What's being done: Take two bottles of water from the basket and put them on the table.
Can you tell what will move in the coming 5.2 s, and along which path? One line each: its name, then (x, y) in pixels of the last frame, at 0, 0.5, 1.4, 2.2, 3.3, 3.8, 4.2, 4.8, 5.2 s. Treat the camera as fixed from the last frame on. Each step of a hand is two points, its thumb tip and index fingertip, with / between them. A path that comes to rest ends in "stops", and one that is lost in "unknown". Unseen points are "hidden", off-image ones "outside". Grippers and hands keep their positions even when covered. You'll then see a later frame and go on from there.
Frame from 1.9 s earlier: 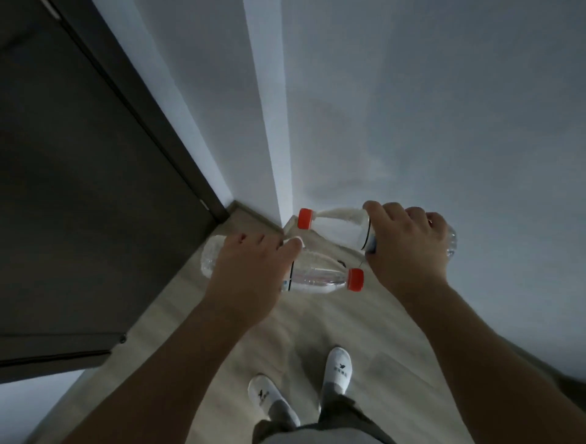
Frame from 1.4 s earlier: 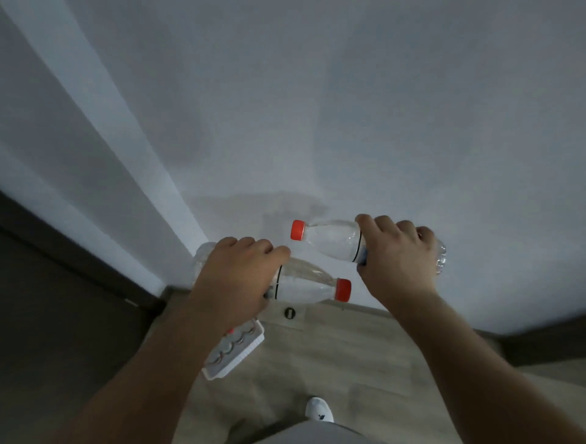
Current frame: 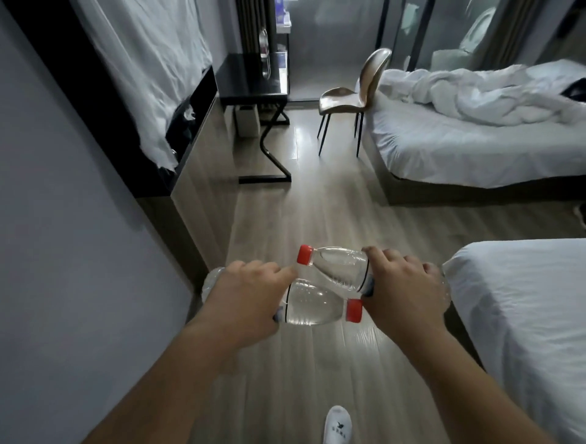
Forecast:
red-capped water bottle: (279, 300) (309, 206) (311, 104) (308, 62) (309, 37) (294, 31) (279, 31) (276, 35) (277, 54)
red-capped water bottle: (375, 273) (382, 187) (358, 106) (342, 63) (333, 36) (314, 29) (293, 29) (275, 34) (274, 52)
left hand: (267, 318)/(282, 289) (301, 223)/(312, 201) (309, 106)/(317, 98) (305, 63)/(311, 58) (307, 37)/(311, 33) (293, 32)/(295, 29) (280, 32)/(280, 29) (278, 37)/(274, 33) (279, 55)/(275, 52)
right hand: (363, 290)/(366, 252) (383, 202)/(380, 174) (355, 112)/(357, 97) (340, 66)/(340, 56) (332, 39)/(332, 31) (314, 29)/(312, 23) (294, 30)/(290, 24) (278, 35)/(271, 30) (277, 53)/(271, 49)

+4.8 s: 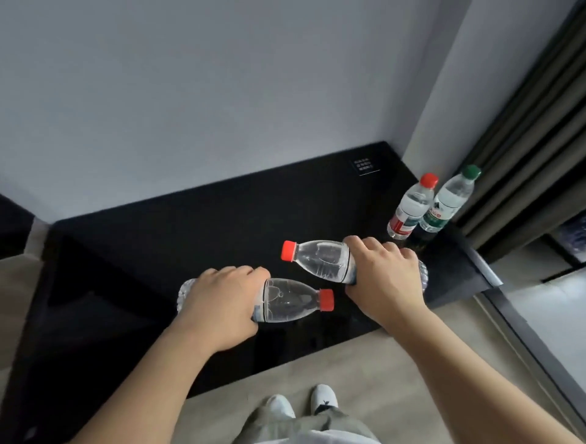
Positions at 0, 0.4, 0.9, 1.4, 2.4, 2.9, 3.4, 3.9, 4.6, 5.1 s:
red-capped water bottle: (255, 299) (267, 314) (271, 340) (291, 332) (290, 314) (290, 314) (296, 335) (298, 319) (333, 258) (345, 229)
red-capped water bottle: (355, 264) (337, 279) (340, 298) (349, 302) (339, 297) (339, 298) (340, 320) (340, 300) (370, 249) (377, 223)
left hand: (256, 312)/(269, 283) (266, 325)/(276, 301) (269, 352)/(278, 331) (298, 348)/(294, 319) (309, 313)/(291, 303) (313, 322)/(274, 290) (311, 331)/(303, 303) (303, 321)/(305, 293) (340, 268)/(344, 237) (348, 241)/(356, 213)
right hand: (349, 279)/(348, 242) (334, 294)/(330, 265) (336, 315)/(334, 287) (334, 323)/(343, 296) (318, 315)/(331, 286) (317, 319)/(339, 277) (321, 324)/(335, 293) (333, 311)/(332, 284) (363, 260)/(366, 231) (373, 235)/(373, 207)

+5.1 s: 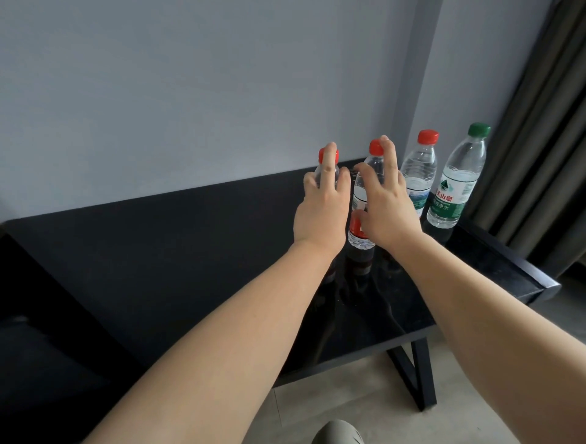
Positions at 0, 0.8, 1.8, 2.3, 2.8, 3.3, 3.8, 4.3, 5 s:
left hand: (332, 219)/(337, 174) (329, 207)/(345, 156) (239, 365)/(200, 288) (221, 280)/(195, 247) (78, 75)/(60, 57) outside unknown
right hand: (365, 213)/(359, 170) (365, 207)/(361, 162) (280, 335)/(308, 267) (245, 273)/(267, 232) (120, 74)/(164, 44) outside/(15, 31) outside unknown

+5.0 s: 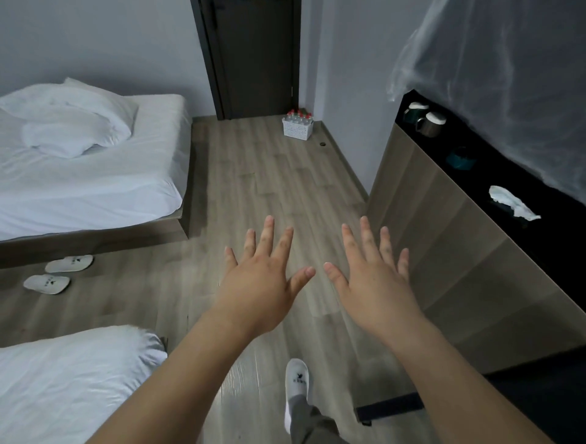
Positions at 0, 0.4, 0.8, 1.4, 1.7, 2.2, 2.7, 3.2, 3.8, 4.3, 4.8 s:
left hand: (312, 268)/(289, 223) (268, 164)/(254, 143) (233, 115)/(224, 103) (224, 77)/(222, 67) (232, 56)/(231, 48) (236, 41)/(236, 37) (247, 34)/(248, 31) (264, 24)/(264, 20) (274, 25)/(276, 21) (283, 56)/(284, 53) (290, 103)/(292, 97)
right hand: (328, 258)/(348, 219) (286, 163)/(302, 141) (248, 114)/(262, 96) (236, 78)/(249, 67) (243, 60)/(255, 52) (246, 42)/(257, 37) (254, 37)/(264, 33) (270, 27)/(279, 25) (278, 21)/(288, 28) (285, 55)/(293, 54) (291, 101)/(297, 96)

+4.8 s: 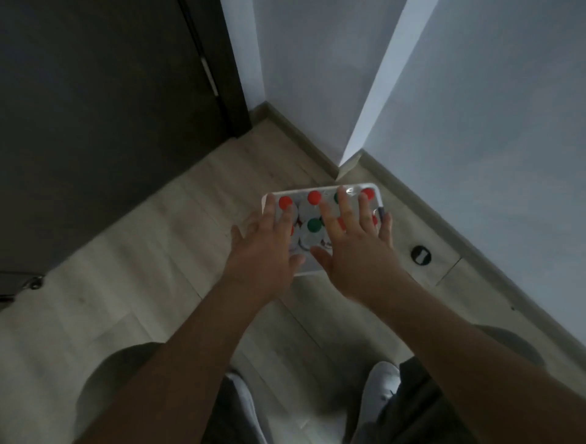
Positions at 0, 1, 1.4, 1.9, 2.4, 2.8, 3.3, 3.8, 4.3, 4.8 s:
red-capped water bottle: (288, 243) (290, 247) (289, 250) (288, 239) (293, 251) (294, 249) (286, 226) (284, 218) (283, 243) (299, 237)
green-capped water bottle: (313, 234) (312, 244) (313, 245) (319, 225) (326, 240) (328, 240) (329, 220) (353, 207) (374, 200) (496, 165)
left hand: (306, 251)/(287, 196) (292, 250)/(293, 231) (293, 252)/(291, 242) (296, 218)/(295, 207) (301, 222)/(300, 213) (310, 256)/(302, 221) (305, 236)/(294, 216) (303, 238)/(286, 209) (270, 265)/(287, 233) (292, 289)/(346, 152)
right hand: (310, 245)/(326, 192) (315, 249)/(312, 229) (315, 248)/(312, 235) (316, 207)/(320, 184) (323, 214)/(323, 193) (311, 259)/(314, 222) (316, 241)/(321, 219) (323, 221)/(338, 206) (368, 218)/(370, 186) (530, 173)/(579, 67)

